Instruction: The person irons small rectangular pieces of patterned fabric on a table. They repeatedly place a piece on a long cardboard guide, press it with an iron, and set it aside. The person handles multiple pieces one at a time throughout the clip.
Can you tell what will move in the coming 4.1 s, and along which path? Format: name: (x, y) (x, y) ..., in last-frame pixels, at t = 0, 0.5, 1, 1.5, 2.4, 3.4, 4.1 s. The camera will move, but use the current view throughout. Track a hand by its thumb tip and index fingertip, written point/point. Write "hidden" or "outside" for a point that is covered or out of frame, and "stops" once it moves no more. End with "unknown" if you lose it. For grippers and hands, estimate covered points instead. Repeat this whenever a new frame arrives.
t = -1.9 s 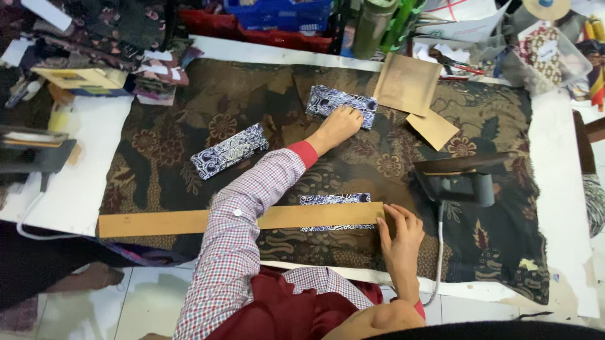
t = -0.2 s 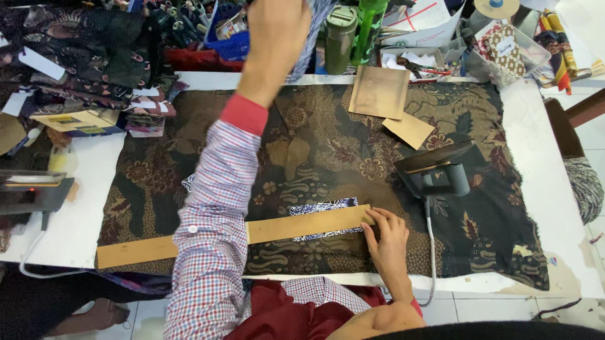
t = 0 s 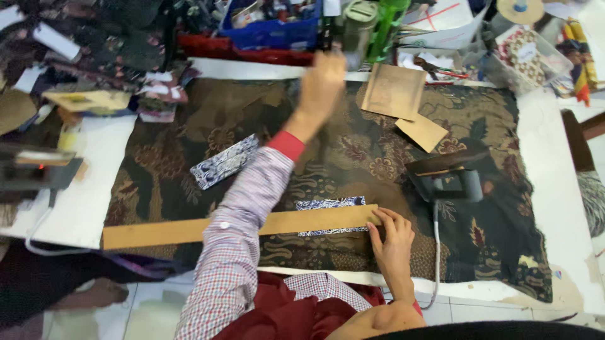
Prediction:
stack of blue patterned fabric rectangles: (326, 76) (334, 123) stops
bundle of folded blue patterned strips: (225, 161) (225, 161) (217, 170) (222, 174) (226, 175) outside outside
left hand: (333, 72)/(336, 60) (300, 163)/(301, 149) (230, 171)/(222, 155) (230, 178)/(222, 162) (228, 182)/(232, 162) (202, 132)/(190, 120) (192, 128)/(186, 120)
right hand: (369, 225)/(376, 211) (333, 219)/(333, 202) (241, 162)/(233, 145) (242, 175)/(229, 151) (246, 180)/(244, 166) outside outside

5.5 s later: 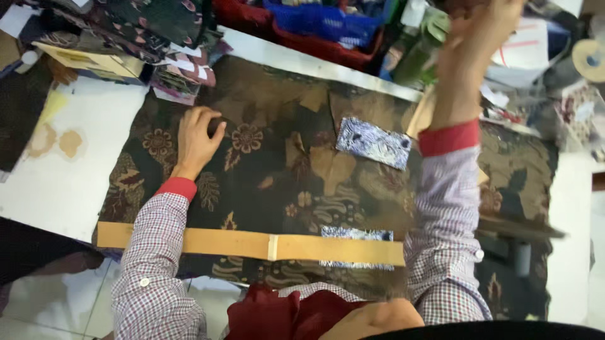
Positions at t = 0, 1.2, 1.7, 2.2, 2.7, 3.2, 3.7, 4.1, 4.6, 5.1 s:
grey clothes iron: (506, 242) (506, 242) (506, 242) (506, 242) (506, 242) (506, 242) (506, 242) (506, 242) (506, 242) (481, 263)
long cardboard strip: (257, 246) (256, 266) (253, 272) (253, 273) (254, 274) (254, 274) (253, 277) stops
blue patterned fabric piece: (357, 248) (357, 248) (357, 248) (357, 248) (356, 276) (356, 272) (357, 276) (357, 280) stops
left hand: (222, 126)/(216, 118) (324, 282)/(328, 271) (313, 287)/(323, 271) (315, 287)/(323, 271) (332, 305)/(338, 291) (342, 294)/(341, 285) (339, 284)/(348, 265) (334, 282)/(354, 265) (351, 295)/(360, 270) (351, 292)/(359, 272)
right hand: (477, 2)/outside (386, 291)/(384, 280) (387, 293)/(385, 281) (388, 293)/(385, 281) (389, 300)/(380, 285) (378, 294)/(381, 287) (378, 292)/(381, 285) (377, 292)/(384, 264) (378, 292)/(379, 278) (472, 280)/(486, 277)

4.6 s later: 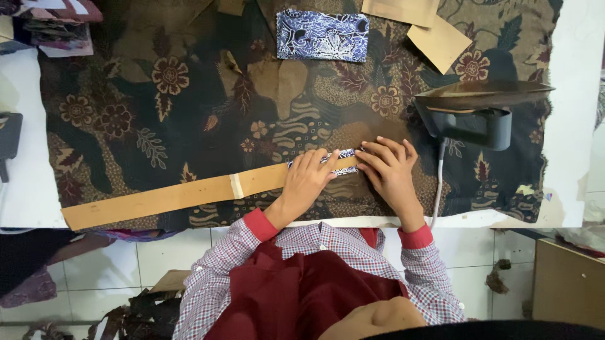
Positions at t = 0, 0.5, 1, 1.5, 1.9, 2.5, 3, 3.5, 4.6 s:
grey clothes iron: (473, 111) (472, 109) (376, 173) (331, 155) (358, 151) (341, 181) (380, 157) (466, 120) (466, 120)
long cardboard strip: (225, 188) (226, 188) (227, 187) (227, 188) (227, 189) (227, 188) (224, 187) (227, 190) (199, 163)
blue patterned fabric piece: (333, 163) (332, 164) (329, 166) (313, 179) (316, 170) (318, 162) (319, 167) (327, 167) (338, 160)
left hand: (334, 177)/(338, 150) (333, 174)/(337, 153) (332, 176)/(330, 162) (299, 187)/(291, 182) (297, 185)/(288, 182) (284, 180)/(284, 175) (280, 190)/(276, 160) (282, 191)/(280, 162) (304, 177)/(305, 170)
right hand: (362, 166)/(361, 153) (467, 128)/(485, 120) (365, 167)/(396, 170) (323, 167)/(337, 152) (352, 161)/(370, 150) (334, 199)/(347, 185) (388, 157)/(400, 144) (427, 162)/(440, 160) (369, 183)/(361, 173)

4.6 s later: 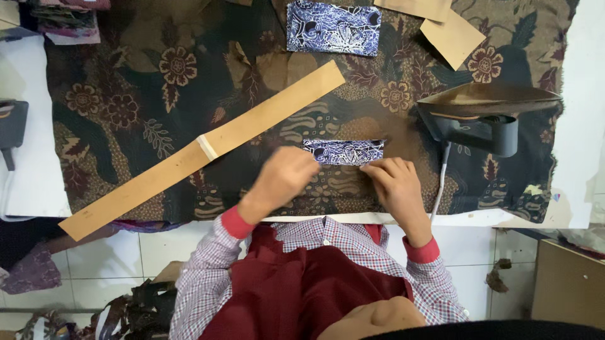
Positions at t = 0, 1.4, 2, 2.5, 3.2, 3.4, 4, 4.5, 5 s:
grey clothes iron: (477, 115) (477, 115) (477, 115) (479, 118) (403, 160) (396, 158) (392, 162) (392, 162) (362, 161)
blue patterned fabric piece: (343, 153) (346, 155) (346, 155) (343, 153) (340, 157) (335, 158) (333, 160) (333, 161) (313, 164)
left hand: (309, 170)/(310, 163) (322, 158)/(325, 153) (337, 167)/(349, 154) (337, 170)/(349, 153) (322, 165)/(330, 153) (313, 164)/(308, 152) (311, 166)/(303, 158) (308, 162)/(295, 160) (306, 162)/(295, 160)
right hand: (374, 177)/(365, 167) (374, 152)/(385, 151) (376, 151)/(388, 151) (459, 140)/(500, 142) (384, 171)/(408, 164) (377, 172)/(400, 164) (374, 173)/(399, 166) (375, 174)/(398, 167) (344, 178)/(366, 167)

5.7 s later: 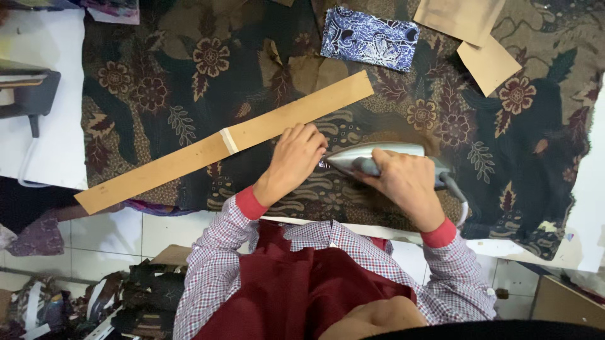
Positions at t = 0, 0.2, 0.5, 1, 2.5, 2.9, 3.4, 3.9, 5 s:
grey clothes iron: (381, 163) (405, 162) (514, 145) (511, 138) (522, 135) stops
long cardboard strip: (226, 143) (226, 143) (226, 143) (226, 143) (226, 143) (226, 143) (233, 140) (263, 144) (275, 142)
blue patterned fabric piece: (324, 164) (346, 161) (366, 162) (288, 92) (244, 83) stops
blue patterned fabric piece: hidden hidden hidden hidden (398, 41) (372, 155) (376, 158) stops
left hand: (324, 151)/(324, 146) (337, 155)/(337, 145) (345, 158)/(345, 152) (268, 91)/(266, 85) (376, 56)/(376, 57) (359, 178)/(378, 172) (307, 122)/(306, 84) (334, 161)/(345, 140) (324, 158)/(333, 141)
right hand: (357, 175)/(382, 166) (380, 169)/(404, 161) (526, 147)/(528, 145) (494, 156)/(533, 153) (437, 168)/(455, 163) (401, 156)/(424, 131) (405, 166)/(431, 143) (407, 163)/(423, 147) (409, 171)/(435, 160)

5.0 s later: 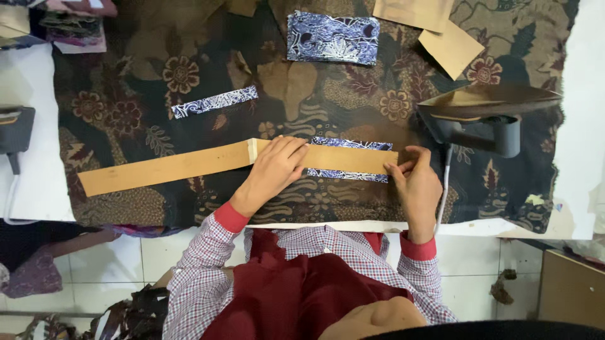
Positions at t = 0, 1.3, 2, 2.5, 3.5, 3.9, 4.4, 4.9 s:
grey clothes iron: (480, 117) (480, 117) (480, 117) (479, 118) (362, 154) (390, 162) (358, 176) (441, 143)
long cardboard strip: (243, 154) (248, 155) (245, 155) (241, 156) (234, 161) (231, 161) stops
blue patterned fabric piece: (350, 160) (354, 157) (354, 159) (354, 161) (335, 171) (334, 162) (343, 154) (344, 163)
left hand: (300, 164)/(306, 145) (347, 167)/(350, 162) (348, 164)/(363, 147) (345, 165)/(361, 151) (318, 182)/(314, 164) (315, 172)/(309, 165) (302, 159)/(305, 154) (295, 158)/(298, 143)
right hand: (387, 164)/(410, 150) (381, 171)/(384, 166) (382, 168)/(381, 152) (476, 140)/(498, 131) (346, 160)/(368, 151) (373, 167)/(396, 161) (336, 185)/(359, 178) (447, 146)/(455, 139)

